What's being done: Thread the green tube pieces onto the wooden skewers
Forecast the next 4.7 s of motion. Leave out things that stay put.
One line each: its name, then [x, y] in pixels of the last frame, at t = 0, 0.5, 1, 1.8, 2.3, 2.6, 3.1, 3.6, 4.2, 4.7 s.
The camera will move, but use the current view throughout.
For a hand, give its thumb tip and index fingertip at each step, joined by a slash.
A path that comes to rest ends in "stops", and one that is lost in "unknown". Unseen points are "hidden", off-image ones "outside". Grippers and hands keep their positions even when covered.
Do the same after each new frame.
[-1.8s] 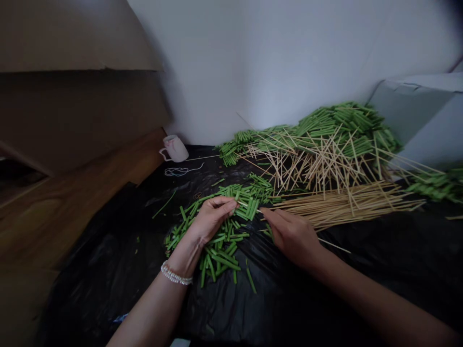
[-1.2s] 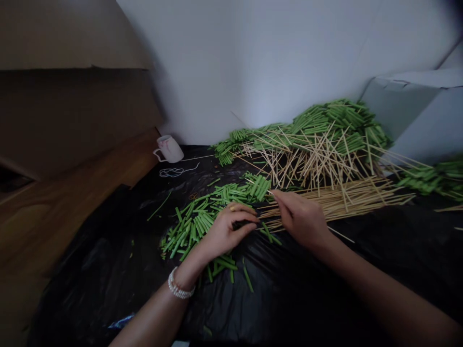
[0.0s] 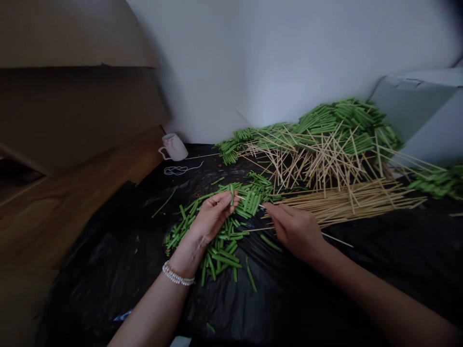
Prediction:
wooden skewer with green pieces: [260, 205] [261, 207] [260, 207] [258, 209] [267, 200] [272, 195] [275, 193] [261, 205] stops
green tube piece: [233, 197] [235, 198] [236, 200] [244, 205] [251, 195] hidden hidden hidden hidden hidden
green tube piece: [271, 243] [271, 243] [271, 243] [271, 243] [271, 243] [271, 243] [257, 212] [234, 197] [235, 197] [238, 202]
left hand: [235, 196]/[237, 194] [237, 199]/[239, 197] [237, 199]/[237, 198] [244, 204]/[242, 206] [244, 202]/[244, 204] [267, 243]/[272, 238] [252, 215]/[257, 210] [237, 198]/[235, 194] [237, 197]/[235, 195] [238, 201]/[237, 198]
right hand: [274, 215]/[262, 205] [275, 216]/[263, 207] [272, 218]/[260, 209] [271, 218]/[258, 209] [278, 209]/[267, 201] [282, 204]/[272, 196] [283, 203]/[272, 194] [273, 215]/[261, 207] stops

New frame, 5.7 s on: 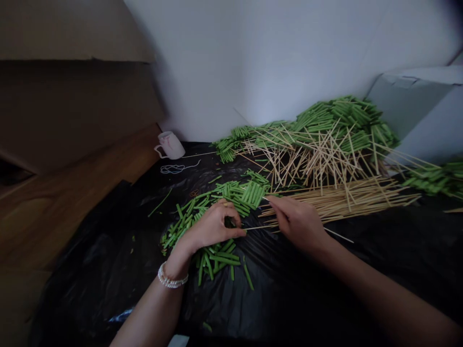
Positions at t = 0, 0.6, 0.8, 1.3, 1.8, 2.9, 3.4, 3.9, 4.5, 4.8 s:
wooden skewer with green pieces: [264, 198] [264, 198] [260, 202] [258, 206] [258, 208] [252, 191] [247, 185] [286, 146] hidden hidden
green tube piece: hidden [240, 211] [229, 196] [230, 197] [232, 200] [206, 180] [195, 174] hidden hidden hidden
left hand: [246, 234]/[240, 229] [240, 209]/[239, 212] [232, 197]/[234, 197] [233, 198]/[236, 195] [235, 200]/[237, 198] [216, 188]/[213, 190] [201, 182]/[202, 183] [224, 191]/[224, 186] [221, 189]/[224, 188] [231, 196]/[233, 195]
right hand: [277, 207]/[265, 199] [276, 208]/[264, 199] [271, 212]/[259, 204] [269, 214]/[258, 207] [269, 215]/[256, 210] [281, 202]/[271, 197] [285, 197]/[278, 199] [293, 174]/[288, 176] [282, 169]/[281, 160] [283, 193]/[279, 191]

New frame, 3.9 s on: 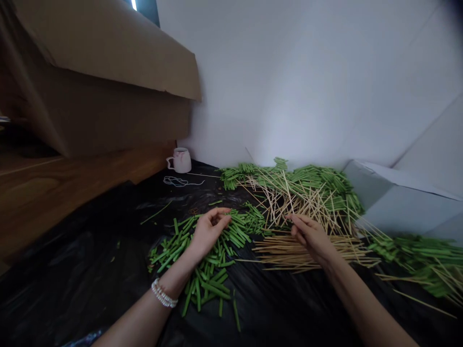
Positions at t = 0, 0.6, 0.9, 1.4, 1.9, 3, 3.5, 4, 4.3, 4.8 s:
wooden skewer: [255, 261] [255, 261] [255, 261] [255, 261] [253, 259] [259, 241] stops
left hand: [234, 218]/[232, 213] [231, 215]/[231, 215] [238, 223]/[238, 223] [245, 236]/[245, 236] [245, 236]/[245, 238] [239, 242]/[239, 241] [242, 228]/[243, 225] [248, 233]/[250, 231] stops
right hand: [292, 218]/[285, 218] [283, 211]/[281, 202] [282, 232]/[276, 229] [281, 240]/[278, 242] [260, 257]/[258, 261] [272, 250]/[260, 240] [277, 249]/[263, 233] stops

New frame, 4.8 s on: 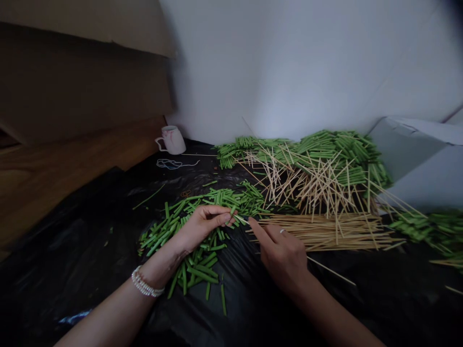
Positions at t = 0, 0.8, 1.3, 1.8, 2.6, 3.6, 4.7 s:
green tube piece: [232, 212] [231, 211] [228, 211] [249, 216] [248, 217] [246, 220] [244, 223]
left hand: [232, 217]/[236, 214] [230, 214]/[230, 211] [227, 213]/[226, 210] [239, 224]/[245, 216] [227, 216]/[233, 213] [226, 208]/[230, 204] [226, 210]/[226, 207]

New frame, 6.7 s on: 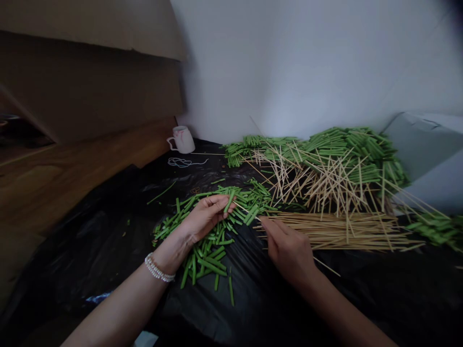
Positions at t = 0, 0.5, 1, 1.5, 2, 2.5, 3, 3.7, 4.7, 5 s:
green tube piece: [229, 202] [231, 205] [231, 206] [233, 208] [248, 210] hidden hidden hidden hidden hidden
left hand: [229, 201]/[234, 199] [234, 204]/[236, 203] [234, 205]/[233, 204] [235, 207]/[234, 207] [233, 202]/[236, 203] [228, 213]/[233, 214] [233, 225]/[238, 223] [229, 201]/[232, 195] stops

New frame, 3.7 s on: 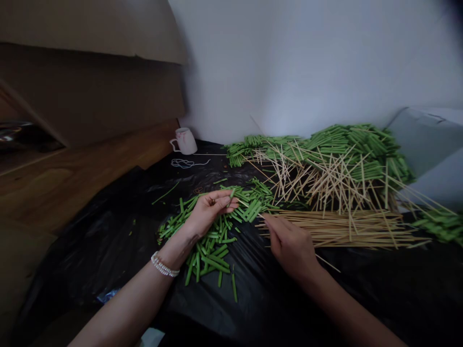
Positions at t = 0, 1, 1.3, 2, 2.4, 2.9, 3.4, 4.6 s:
green tube piece: [231, 197] [233, 200] [233, 199] [234, 199] [236, 199] [243, 210] [253, 201] hidden
left hand: [231, 199]/[234, 194] [233, 201]/[236, 196] [233, 201]/[236, 196] [234, 202]/[236, 199] [236, 203]/[237, 200] [244, 212]/[243, 213] [235, 220]/[240, 217] [234, 201]/[238, 200]

